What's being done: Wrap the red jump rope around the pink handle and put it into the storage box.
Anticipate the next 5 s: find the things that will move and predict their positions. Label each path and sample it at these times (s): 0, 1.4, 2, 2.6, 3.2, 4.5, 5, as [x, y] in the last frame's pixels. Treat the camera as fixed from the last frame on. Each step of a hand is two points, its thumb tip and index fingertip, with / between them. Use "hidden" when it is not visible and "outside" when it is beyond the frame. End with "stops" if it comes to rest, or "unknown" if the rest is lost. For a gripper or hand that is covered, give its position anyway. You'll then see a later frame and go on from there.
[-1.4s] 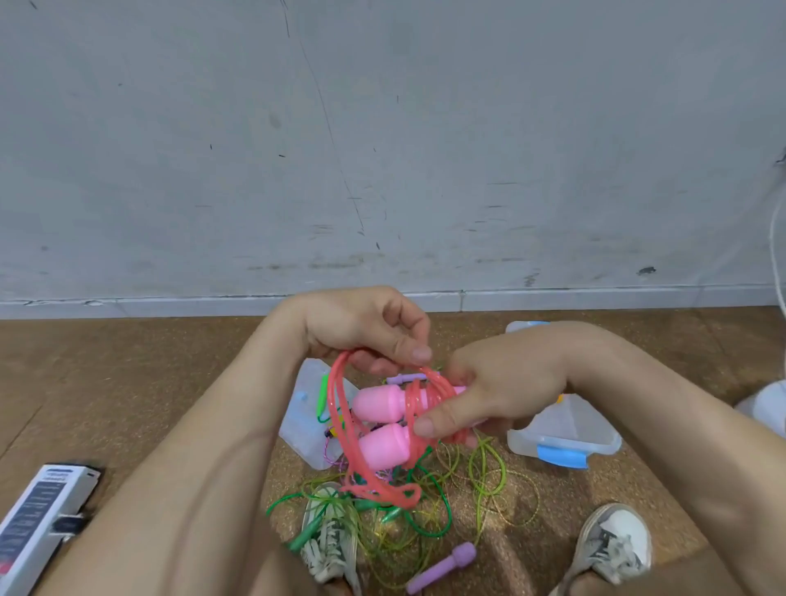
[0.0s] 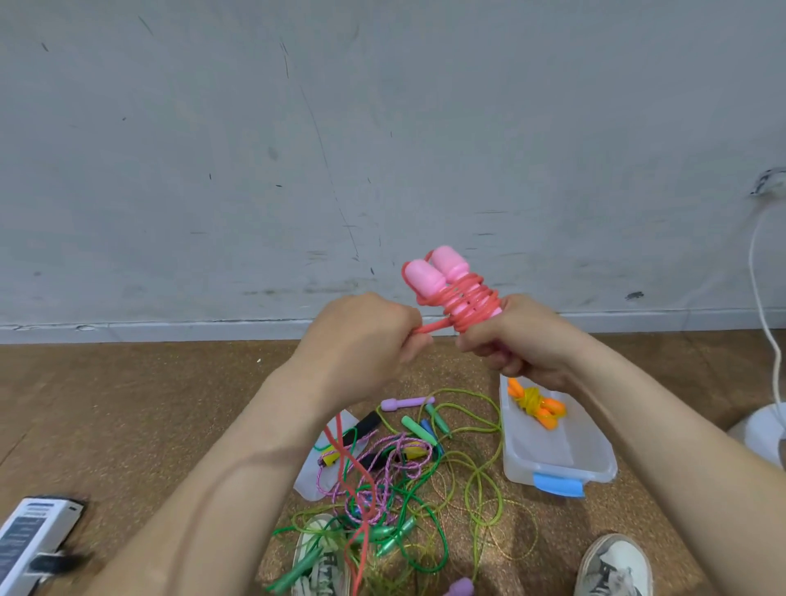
red jump rope with pink handles: [464, 300] [445, 360] [470, 299] [478, 293] [422, 408] [459, 333] [443, 386]
left hand: [434, 325]/[408, 332] [472, 311]/[446, 347] [443, 332]/[447, 358] [438, 353]/[445, 345] [461, 389]/[424, 359] [459, 357]/[453, 355] [435, 356]/[430, 356]
right hand: [460, 351]/[475, 335] [433, 388]/[475, 399] [514, 262]/[487, 321] [503, 314]/[493, 311] [431, 337]/[457, 362] [488, 274]/[495, 304] [438, 311]/[473, 338]

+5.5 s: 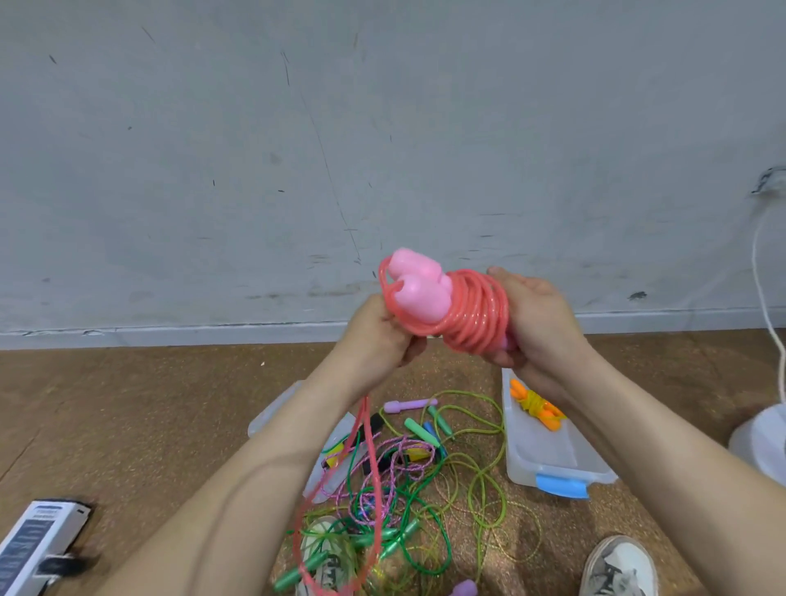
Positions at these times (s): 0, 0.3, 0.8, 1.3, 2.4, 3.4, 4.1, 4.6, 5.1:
red jump rope with pink handles: [464, 310] [475, 299] [467, 317] [467, 334] [424, 355] [470, 314] [482, 319] [472, 335] [495, 311]
left hand: [426, 320]/[425, 336] [496, 336]/[485, 338] [469, 319]/[470, 355] [440, 344]/[430, 340] [416, 329]/[432, 351] [427, 300]/[432, 295] [467, 307]/[484, 301] [465, 318]/[449, 314] [422, 279]/[429, 259]
right hand: [487, 268]/[471, 299] [524, 269]/[519, 307] [437, 357]/[427, 291] [457, 348]/[475, 323] [404, 405]/[382, 307] [468, 281]/[436, 303] [481, 285]/[431, 310] [459, 293]/[435, 327] [512, 278]/[456, 295]

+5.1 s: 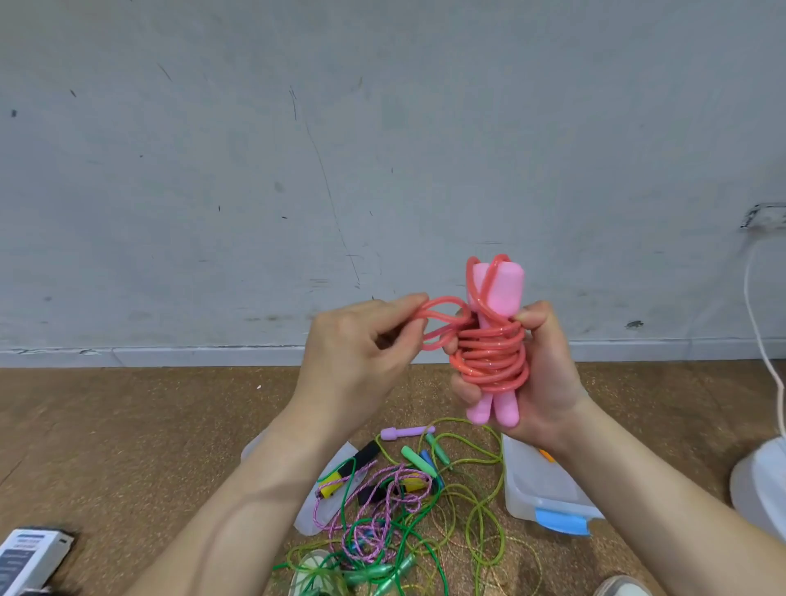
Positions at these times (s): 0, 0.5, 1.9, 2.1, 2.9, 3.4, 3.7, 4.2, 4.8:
red jump rope with pink handles: [491, 347] [486, 356] [470, 372] [475, 366] [464, 349] [465, 351] [448, 360] [440, 366] [445, 357]
left hand: [420, 314]/[427, 294] [425, 308]/[430, 295] [430, 318]/[398, 350] [414, 342]/[449, 348] [436, 332]/[414, 340] [450, 371]/[427, 380] [432, 355]/[407, 364] [424, 358]/[421, 364] [419, 356]/[414, 341]
right hand: [507, 315]/[454, 330] [495, 323]/[443, 351] [469, 344]/[426, 380] [468, 344]/[445, 355] [435, 363]/[474, 349] [442, 354]/[477, 341] [432, 371]/[460, 341] [429, 365]/[445, 335] [420, 380]/[435, 339]

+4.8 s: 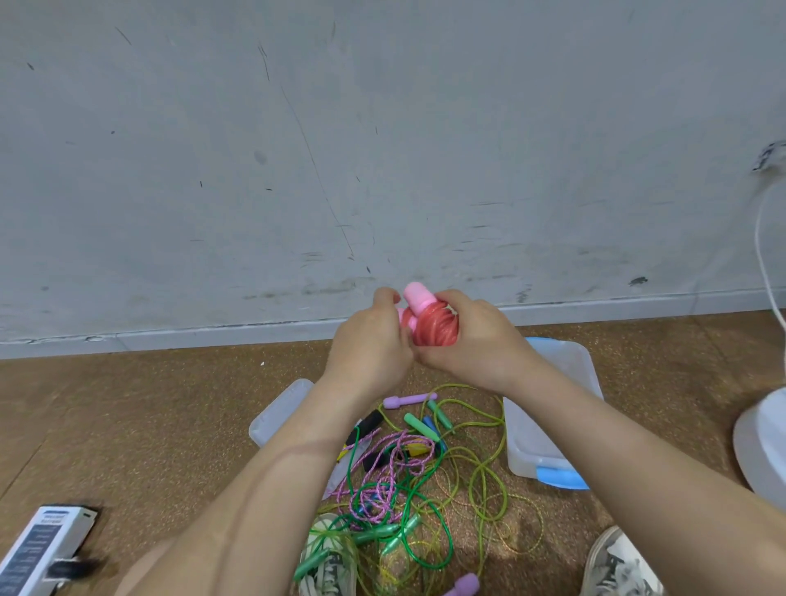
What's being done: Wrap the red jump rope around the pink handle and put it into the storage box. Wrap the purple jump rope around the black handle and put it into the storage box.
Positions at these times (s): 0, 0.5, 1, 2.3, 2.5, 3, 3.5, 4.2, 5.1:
red jump rope with pink handles: [432, 322] [449, 312] [462, 302] [563, 363] [558, 388] [531, 416] [529, 409] [536, 418] [536, 418]
purple jump rope with black and yellow handles: [383, 467] [383, 467] [383, 467] [383, 467] [383, 467] [383, 467] [383, 467] [382, 467] [357, 180]
tangle of green and yellow jump ropes: [430, 511] [430, 511] [430, 511] [430, 511] [430, 511] [430, 511] [430, 511] [430, 511] [394, 368]
left hand: [405, 323]/[401, 308] [423, 305]/[435, 299] [438, 292]/[449, 270] [555, 366]/[540, 331] [537, 390]/[535, 369] [511, 407]/[515, 389] [515, 408]/[518, 385] [422, 417]/[412, 401] [282, 77]/[277, 42]
right hand: [406, 346]/[422, 305] [427, 333]/[459, 300] [433, 300]/[433, 308] [555, 389]/[550, 361] [551, 409]/[552, 379] [542, 426]/[536, 408] [534, 410]/[545, 404] [489, 383]/[481, 380] [397, 255]/[406, 279]

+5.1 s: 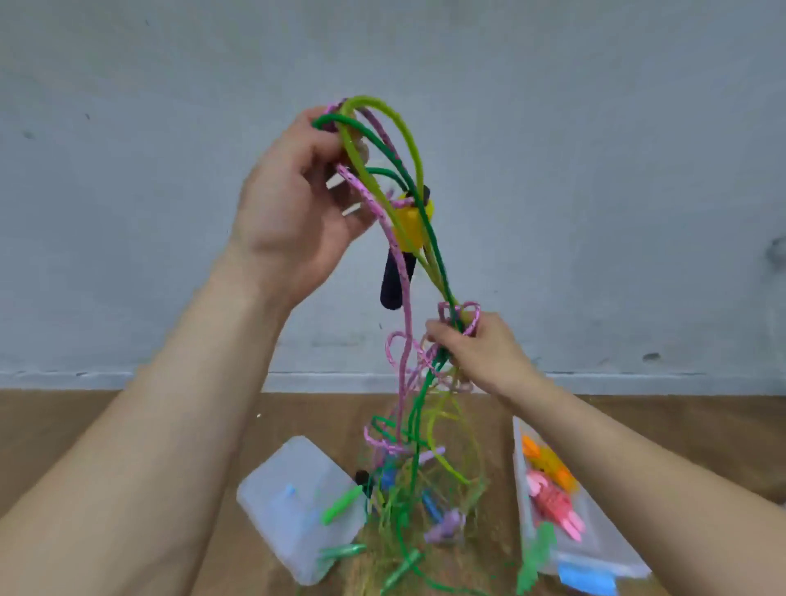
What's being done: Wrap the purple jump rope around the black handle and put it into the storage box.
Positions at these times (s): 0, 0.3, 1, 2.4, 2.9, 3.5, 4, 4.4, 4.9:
purple jump rope with black and yellow handles: [403, 252] [375, 372] [406, 458] [435, 427] [473, 455] [428, 437] [475, 482] [444, 466] [497, 437]
tangle of green and yellow jump ropes: [424, 449] [424, 498] [423, 562] [425, 570] stops
left hand: [349, 157]/[354, 129] [352, 315]/[377, 294] [363, 316]/[350, 276] [280, 266]/[278, 242] [402, 372]/[407, 396] [380, 377]/[397, 356] [266, 222]/[285, 229] [385, 369]/[397, 374] [375, 318]/[391, 342]
right hand: [428, 323]/[436, 348] [440, 431]/[450, 364] [397, 379]/[398, 387] [393, 364]/[391, 385] [454, 287]/[469, 323] [429, 299]/[416, 319] [363, 429]/[367, 442] [434, 314]/[434, 348] [517, 249]/[468, 265]

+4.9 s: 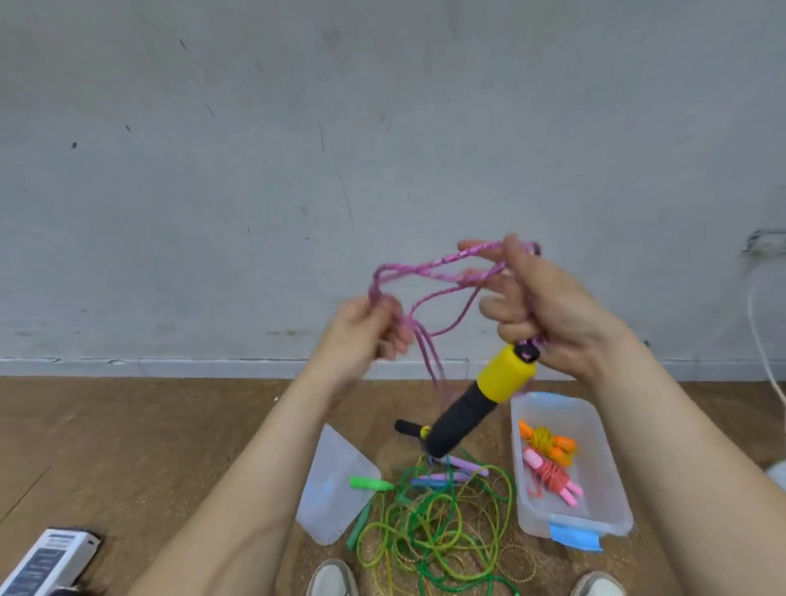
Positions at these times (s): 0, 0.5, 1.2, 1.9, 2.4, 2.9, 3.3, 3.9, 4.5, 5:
purple jump rope with black and yellow handles: [485, 393] [488, 520] [484, 500] [429, 382] [413, 367] [404, 359] [400, 371] [420, 357] [444, 338] [447, 346]
right hand: [498, 244]/[462, 257] [380, 377]/[393, 365] [444, 284]/[424, 322] [458, 222]/[415, 271] [402, 327]/[389, 336] [421, 395]/[395, 374] [395, 411]/[384, 397] [410, 374]/[373, 362] [435, 370]/[444, 353] [416, 378]/[425, 361]

